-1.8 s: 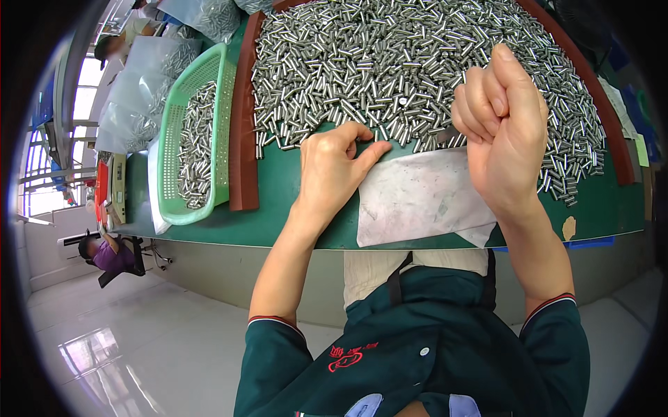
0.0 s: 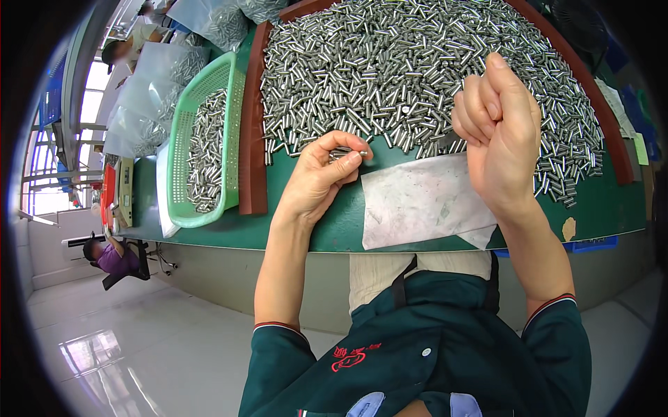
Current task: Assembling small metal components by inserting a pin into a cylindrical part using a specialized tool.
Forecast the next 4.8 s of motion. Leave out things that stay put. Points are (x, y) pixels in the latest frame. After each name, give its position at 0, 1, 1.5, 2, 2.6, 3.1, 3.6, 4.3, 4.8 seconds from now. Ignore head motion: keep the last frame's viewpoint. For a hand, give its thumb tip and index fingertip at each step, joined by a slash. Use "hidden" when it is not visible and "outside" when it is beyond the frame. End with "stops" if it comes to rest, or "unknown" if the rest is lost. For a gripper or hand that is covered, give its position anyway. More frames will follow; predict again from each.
metal hand tool with flat dark blade: (449, 139) (442, 149) (415, 188) (411, 190) stops
bunch of small steel cylinders: (345, 154) (370, 191) (391, 191) stops
left hand: (358, 156)/(358, 149) (384, 187)/(382, 190) (385, 197)/(378, 194) (383, 195)/(377, 196) (384, 198)/(377, 200) (386, 195)/(379, 199) (384, 197)/(374, 202) (385, 197)/(378, 200) (383, 192)/(375, 193)
right hand: (496, 61)/(498, 118) (483, 63)/(487, 120) (441, 108)/(445, 159) unknown

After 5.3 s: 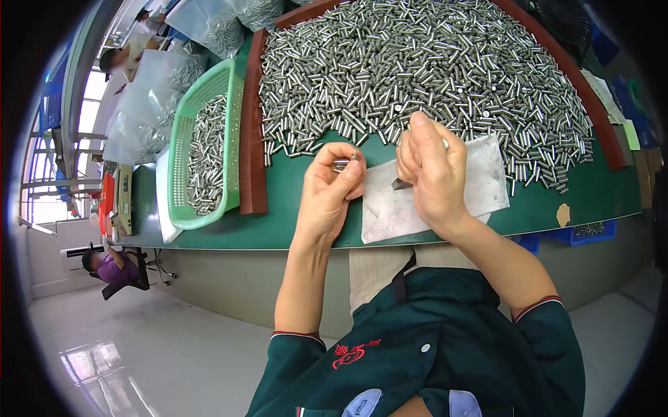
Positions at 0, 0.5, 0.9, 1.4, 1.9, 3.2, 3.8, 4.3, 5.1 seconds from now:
bunch of small steel cylinders: (345, 163) (349, 166) (234, 168) hidden hidden hidden hidden hidden hidden
bunch of small steel cylinders: hidden hidden hidden hidden hidden hidden (340, 142) (334, 143) (379, 189)
left hand: (356, 161)/(355, 156) (369, 168)/(359, 160) (211, 152)/(225, 142) (293, 164)/(289, 158) (321, 151)/(307, 155) (333, 162)/(327, 159) (338, 150)/(339, 143) (333, 148)/(340, 134) (368, 191)/(370, 186)

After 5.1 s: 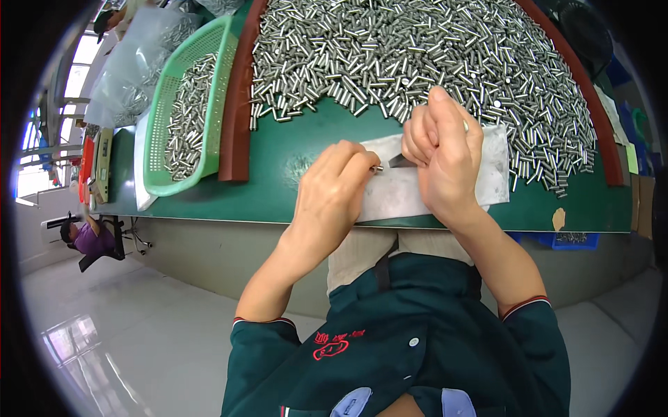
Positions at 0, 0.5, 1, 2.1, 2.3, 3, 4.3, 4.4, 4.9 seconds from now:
bunch of small steel cylinders: (376, 168) (379, 169) (378, 168) (381, 167) (382, 167) (384, 168) (345, 148) (352, 150) (372, 183)
left hand: (362, 168)/(366, 164) (368, 174)/(370, 167) (368, 175)/(370, 168) (364, 178)/(372, 169) (367, 172)/(371, 168) (364, 176)/(373, 169) (348, 151)/(353, 146) (353, 155)/(358, 151) (371, 193)/(369, 182)

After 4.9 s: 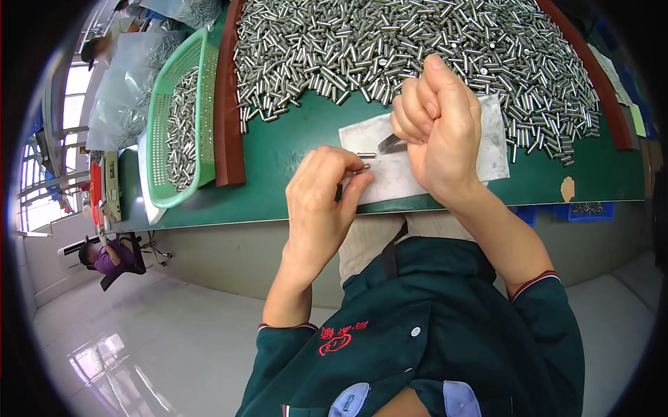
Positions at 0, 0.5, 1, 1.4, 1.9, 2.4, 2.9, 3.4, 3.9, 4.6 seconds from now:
metal hand tool with flat dark blade: (391, 144) (394, 146) (391, 147) (390, 147) (388, 153) (405, 140) (407, 140) (405, 141) (399, 143) (395, 144)
bunch of small steel cylinders: (361, 168) (372, 154) (373, 155) (374, 154) (375, 154) (382, 138) (372, 138) (353, 127) (320, 114) (311, 113)
left hand: (362, 178)/(357, 167) (364, 161)/(362, 156) (363, 162)/(360, 160) (364, 161)/(360, 160) (361, 160)/(360, 160) (369, 140)/(367, 134) (370, 142)/(364, 136) (354, 130)/(354, 126) (304, 111)/(330, 107) (294, 110)/(319, 105)
right hand: (434, 60)/(436, 111) (434, 62)/(436, 114) (423, 61)/(425, 113) (418, 63)/(423, 118) (399, 80)/(402, 130) (448, 57)/(445, 111) (443, 59)/(441, 109) (433, 63)/(432, 110) (429, 65)/(436, 114) (428, 63)/(435, 115)

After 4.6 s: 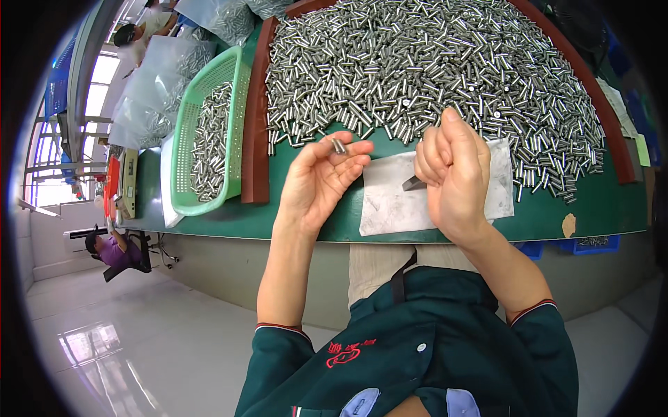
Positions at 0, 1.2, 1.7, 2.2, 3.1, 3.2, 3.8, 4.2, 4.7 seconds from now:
bunch of small steel cylinders: (338, 146) (352, 130) (355, 132) (348, 132) (350, 124) (350, 121) (362, 122) (364, 160) (381, 187)
left hand: (323, 141)/(346, 139) (345, 132)/(350, 123) (351, 135)/(362, 125) (344, 132)/(361, 123) (373, 120)/(372, 118) (369, 118)/(369, 117) (365, 125)/(369, 116) (372, 158)/(376, 155) (377, 192)/(373, 189)

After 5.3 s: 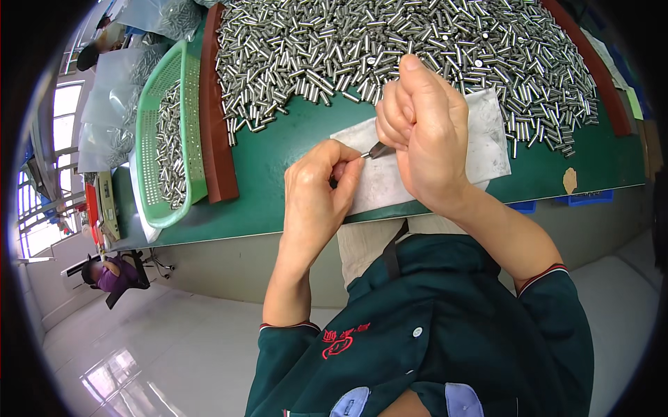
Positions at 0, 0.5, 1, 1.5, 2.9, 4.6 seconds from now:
metal hand tool with flat dark blade: (381, 150) (375, 158) (395, 128) (395, 136) hidden (394, 140)
bunch of small steel cylinders: (356, 160) (356, 162) (324, 135) (310, 129) (305, 102) (303, 104)
left hand: (354, 163)/(347, 164) (355, 166)/(350, 166) (322, 135)/(328, 127) (297, 118)/(320, 109) (295, 100)/(309, 86) (298, 100)/(314, 92)
right hand: (409, 60)/(417, 115) (370, 85)/(380, 135) (453, 42)/(455, 97) (448, 47)/(450, 101) unknown

